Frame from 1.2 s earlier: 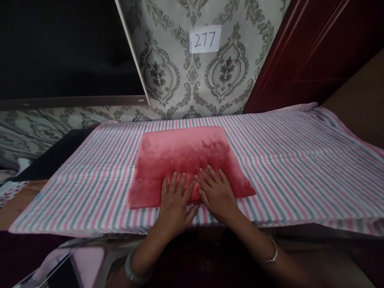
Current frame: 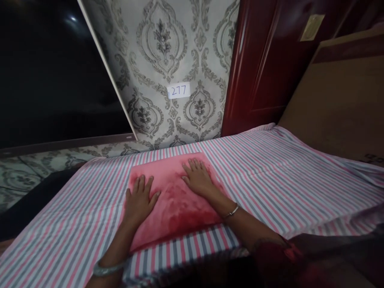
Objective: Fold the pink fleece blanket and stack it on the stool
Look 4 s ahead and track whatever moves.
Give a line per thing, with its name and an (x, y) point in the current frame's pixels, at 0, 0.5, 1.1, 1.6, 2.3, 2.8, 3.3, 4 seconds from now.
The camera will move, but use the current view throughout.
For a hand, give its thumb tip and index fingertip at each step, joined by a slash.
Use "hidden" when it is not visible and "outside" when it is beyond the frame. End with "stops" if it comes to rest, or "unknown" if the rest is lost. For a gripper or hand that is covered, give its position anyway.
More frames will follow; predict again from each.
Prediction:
left hand: (156, 192)/(151, 179) (154, 191)/(151, 178) (154, 191)/(150, 178) (154, 191)/(150, 178) (153, 191)/(150, 179) (152, 193)/(150, 181) (136, 167)/(131, 177) (130, 172)/(130, 178)
right hand: (182, 177)/(183, 166) (209, 164)/(206, 164) (207, 165)/(205, 164) (206, 169)/(205, 166) (197, 158)/(199, 150) (199, 157)/(196, 149) (202, 159)/(197, 153) (202, 158)/(203, 150)

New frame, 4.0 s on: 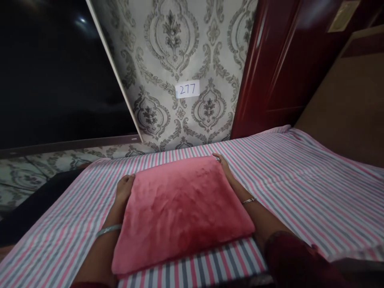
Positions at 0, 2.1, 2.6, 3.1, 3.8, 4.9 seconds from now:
left hand: (135, 175)/(134, 182) (125, 250)/(121, 255) (155, 180)/(151, 168) (163, 176)/(158, 170) (163, 176)/(158, 170) (131, 266)/(141, 244)
right hand: (211, 162)/(211, 153) (249, 213)/(242, 195) (189, 173)/(188, 157) (191, 169)/(191, 164) (193, 169)/(192, 164) (242, 234)/(229, 214)

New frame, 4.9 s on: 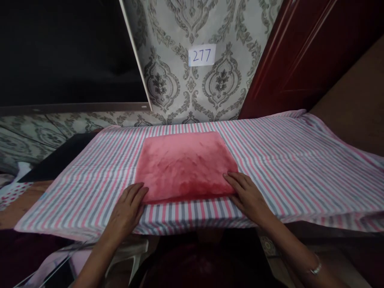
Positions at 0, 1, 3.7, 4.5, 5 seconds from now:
pink fleece blanket: (186, 166) (189, 173) (187, 178) stops
left hand: (142, 201)/(149, 189) (140, 126)/(142, 122) (150, 141)/(151, 137) (147, 141)/(149, 140) (148, 142)/(149, 140)
right hand: (232, 191)/(223, 175) (230, 118)/(226, 114) (215, 138)/(215, 143) (220, 140)/(219, 142) (221, 136)/(219, 139)

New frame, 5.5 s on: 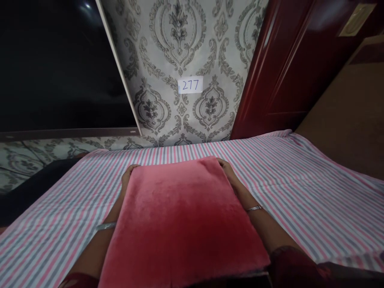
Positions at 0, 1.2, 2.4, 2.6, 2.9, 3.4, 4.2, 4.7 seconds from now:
pink fleece blanket: (182, 214) (182, 214) (181, 213) (180, 214) (180, 216) (179, 214) (180, 222) (180, 222)
left hand: (136, 172)/(138, 168) (143, 173)/(140, 172) (143, 176)/(139, 171) (142, 179)/(136, 172) (131, 196)/(131, 187) (131, 205)/(129, 203) (127, 240)/(128, 229) (123, 243)/(123, 233)
right hand: (210, 166)/(208, 164) (214, 163)/(213, 159) (216, 166)/(217, 163) (217, 170)/(219, 171) (223, 178)/(220, 181) (220, 189)/(220, 184) (234, 227)/(225, 213) (241, 233)/(232, 219)

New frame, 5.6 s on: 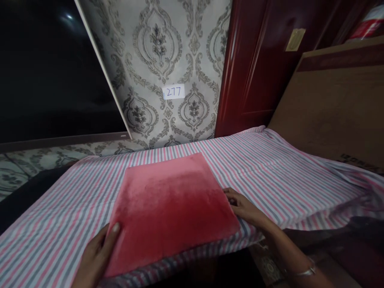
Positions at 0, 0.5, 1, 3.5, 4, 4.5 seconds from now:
left hand: (121, 224)/(122, 227) (129, 195)/(127, 201) (130, 196)/(129, 202) (134, 167)/(134, 173) (136, 169)/(136, 173) (136, 171)/(136, 173)
right hand: (220, 205)/(216, 204) (213, 188)/(210, 184) (217, 201)/(214, 198) (198, 171)/(198, 172) (201, 169)/(204, 173) unknown

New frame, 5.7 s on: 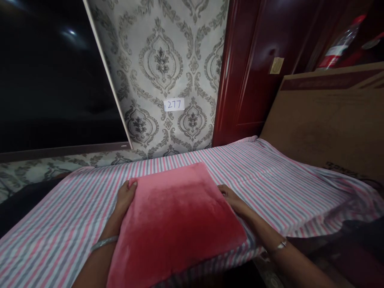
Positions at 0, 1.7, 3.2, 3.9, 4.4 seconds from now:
left hand: (136, 182)/(135, 182) (129, 242)/(126, 243) (124, 242)/(121, 249) (126, 242)/(123, 245) (125, 235)/(122, 240)
right hand: (211, 197)/(213, 198) (237, 221)/(233, 225) (228, 212)/(233, 216) (223, 207)/(218, 199) (219, 200)/(221, 203)

